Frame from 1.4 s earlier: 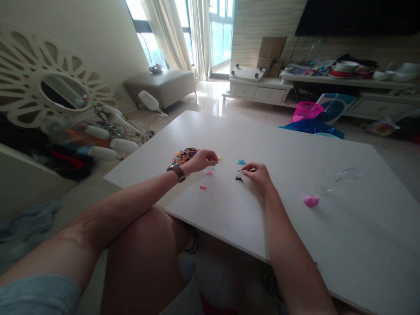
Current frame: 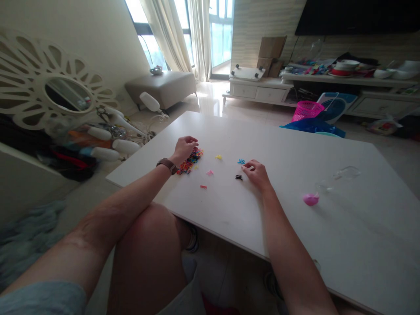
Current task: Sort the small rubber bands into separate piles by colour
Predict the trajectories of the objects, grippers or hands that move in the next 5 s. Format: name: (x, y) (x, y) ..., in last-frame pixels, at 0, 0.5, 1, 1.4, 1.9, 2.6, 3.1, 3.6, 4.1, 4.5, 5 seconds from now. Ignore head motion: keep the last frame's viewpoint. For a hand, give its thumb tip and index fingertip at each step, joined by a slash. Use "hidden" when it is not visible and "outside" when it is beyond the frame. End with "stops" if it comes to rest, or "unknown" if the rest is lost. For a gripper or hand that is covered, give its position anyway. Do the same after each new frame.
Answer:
small blue rubber band: hidden hidden hidden hidden hidden (216, 161) (224, 164) (248, 161) (243, 161) (243, 161) hidden
left hand: (198, 145)/(199, 143) (195, 161)/(196, 159) (196, 157)/(196, 156) (194, 162)/(195, 159) (194, 157)/(196, 155) (217, 164)/(216, 159) (226, 167)/(225, 163) (212, 157)/(211, 156) (192, 149)/(192, 149) (190, 150)/(189, 149) (193, 167)/(194, 165)
right hand: (242, 167)/(242, 169) (243, 166)/(243, 169) (243, 166)/(243, 169) (242, 167)/(242, 170) (242, 167)/(242, 170) (233, 170)/(229, 170) (226, 175)/(220, 168) (248, 164)/(247, 160) (245, 167)/(244, 163) stops

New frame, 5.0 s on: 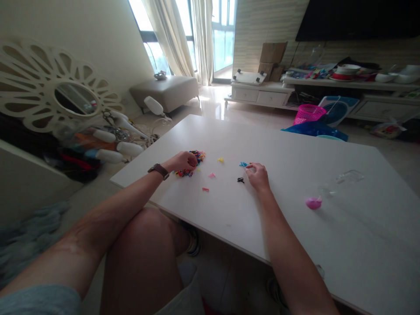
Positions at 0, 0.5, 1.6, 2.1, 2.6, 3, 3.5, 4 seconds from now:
left hand: (195, 169)/(196, 167) (194, 168)/(195, 166) (193, 166)/(194, 165) (195, 164)/(197, 162) (195, 164)/(196, 162) (194, 162)/(195, 162) (194, 163)/(196, 162) (210, 163)/(210, 160)
right hand: (247, 169)/(246, 169) (248, 169)/(246, 169) (248, 169)/(245, 169) (247, 169)/(246, 169) (247, 169)/(246, 170) (247, 169)/(246, 169) (248, 169)/(246, 169) (235, 169)/(234, 170)

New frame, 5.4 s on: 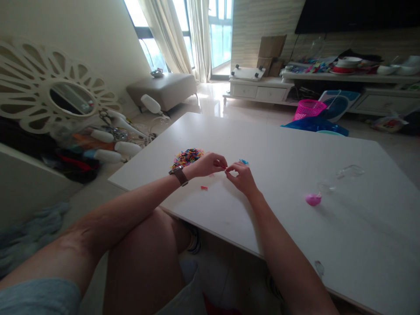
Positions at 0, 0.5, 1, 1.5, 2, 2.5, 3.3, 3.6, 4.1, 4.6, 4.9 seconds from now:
small black rubber band: (225, 169) (242, 170) (237, 176) hidden hidden hidden hidden (239, 173) (239, 173) hidden hidden
small red rubber band: (224, 170) (218, 167) (218, 167) (222, 173) (220, 176) (220, 176) (218, 178) (203, 188) stops
left hand: (226, 170)/(226, 170) (218, 168)/(218, 167) (219, 169)/(219, 166) (224, 172)/(226, 167) (226, 175)/(229, 168) (212, 170)/(216, 167) (209, 172)/(210, 169) (198, 158)/(198, 157) (188, 166)/(187, 164) (186, 160)/(185, 161) (188, 160)/(188, 157)
right hand: (227, 172)/(227, 174) (244, 170)/(243, 171) (240, 174)/(239, 176) (225, 173)/(223, 168) (225, 172)/(222, 172) (227, 173)/(225, 173) (220, 183)/(218, 184) (208, 195)/(205, 192) (210, 187)/(209, 187) (211, 184)/(211, 186) (211, 184)/(211, 186)

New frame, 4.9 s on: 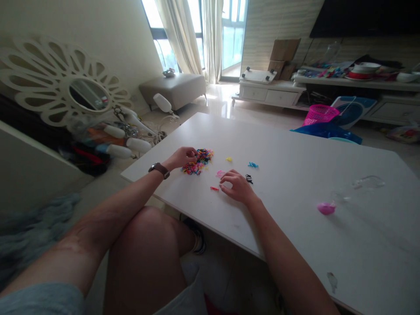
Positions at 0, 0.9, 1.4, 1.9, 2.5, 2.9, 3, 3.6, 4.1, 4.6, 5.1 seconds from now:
small red rubber band: hidden hidden hidden (211, 162) (223, 173) (227, 172) (228, 172) (231, 170) (241, 164) (241, 164) (225, 176)
left hand: (198, 160)/(198, 157) (205, 162)/(204, 159) (203, 161)/(203, 160) (213, 165)/(212, 162) (226, 173)/(226, 169) (229, 172)/(230, 169) (230, 171)/(231, 169) (231, 171)/(233, 165) (225, 161)/(222, 157) (226, 155)/(225, 155) (220, 161)/(222, 157)
right hand: (221, 185)/(221, 187) (223, 184)/(221, 186) (223, 184)/(221, 186) (222, 184)/(216, 175) (223, 177)/(221, 173) (227, 174)/(226, 173) (228, 173)/(227, 172) (230, 169)/(230, 171) (242, 165)/(242, 167) (242, 166)/(241, 167) (227, 178)/(225, 178)

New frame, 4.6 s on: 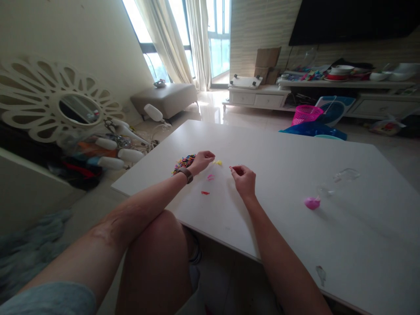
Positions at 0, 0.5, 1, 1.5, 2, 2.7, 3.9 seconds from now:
small red rubber band: (230, 167) (216, 180) (208, 191) (211, 193) (211, 193) (210, 194) (207, 193)
left hand: (216, 159)/(215, 159) (211, 165)/(213, 162) (213, 166)/(215, 162) (214, 168)/(215, 164) (212, 166)/(214, 163) (212, 196)/(211, 196) (199, 167)/(196, 169)
right hand: (231, 168)/(231, 170) (218, 181)/(215, 182) (207, 192)/(207, 194) (223, 175)/(224, 175) (247, 170)/(245, 167) stops

